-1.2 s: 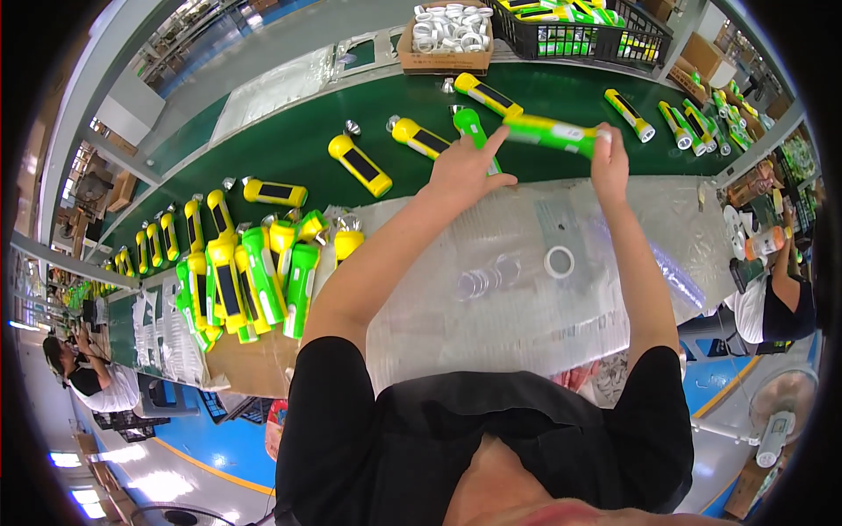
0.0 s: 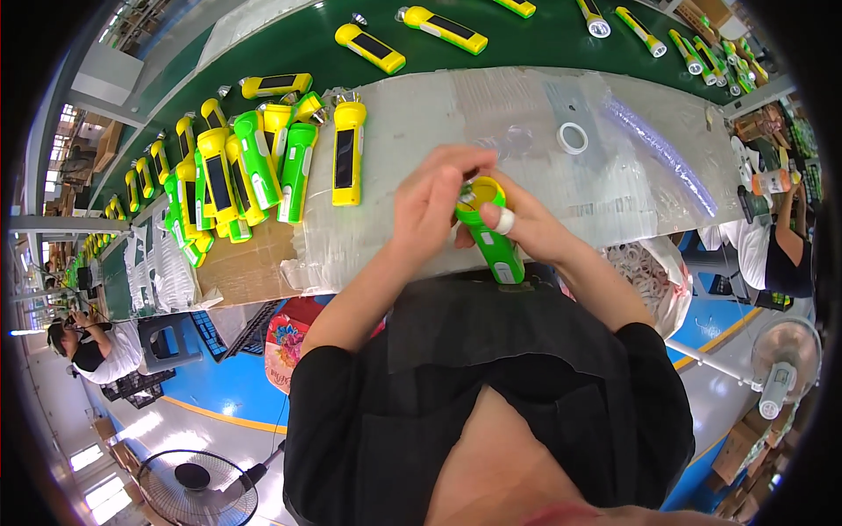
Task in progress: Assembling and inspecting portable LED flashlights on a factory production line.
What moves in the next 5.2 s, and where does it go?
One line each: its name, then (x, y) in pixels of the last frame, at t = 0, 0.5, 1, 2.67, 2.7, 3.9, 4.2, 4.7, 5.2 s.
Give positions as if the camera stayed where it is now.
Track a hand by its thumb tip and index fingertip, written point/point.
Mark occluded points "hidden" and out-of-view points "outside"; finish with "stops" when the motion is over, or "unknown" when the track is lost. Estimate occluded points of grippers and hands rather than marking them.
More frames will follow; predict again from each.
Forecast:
green and yellow flashlight: (491, 235) (535, 217) (523, 235) (545, 194) (546, 195) (556, 201) (562, 200) (547, 130) (565, 107)
white plastic ring: (572, 137) (572, 137) (572, 137) (531, 149) (534, 150) (596, 142) (596, 163) hidden hidden
clear plastic lens: hidden hidden (516, 184) (538, 148) (541, 149) hidden hidden hidden hidden
left hand: (453, 159)/(486, 154) (480, 165)/(465, 124) (500, 191)/(509, 155) (530, 192)/(546, 152) (533, 193)/(548, 152) (586, 185)/(588, 151) (585, 200)/(598, 139) (527, 146)/(541, 116) (540, 131)/(549, 92)
right hand: (483, 199)/(457, 180) (551, 161)/(523, 148) (517, 190)/(495, 173) (544, 168)/(533, 122) (549, 166)/(539, 117) (590, 156)/(606, 137) (592, 174)/(603, 146) (579, 104)/(572, 102) (584, 72)/(567, 71)

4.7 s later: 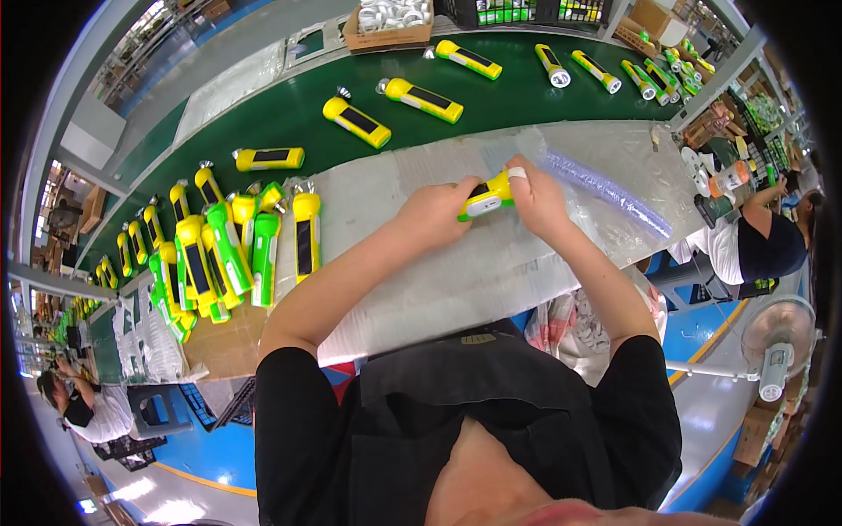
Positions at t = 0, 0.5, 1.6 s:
green and yellow flashlight: (485, 197) (500, 171) (401, 221)
left hand: (469, 215)/(479, 184) (480, 198)/(485, 159) (427, 242)/(395, 204)
right hand: (512, 166)/(508, 164) (513, 134)/(500, 135) (349, 189)/(353, 184)

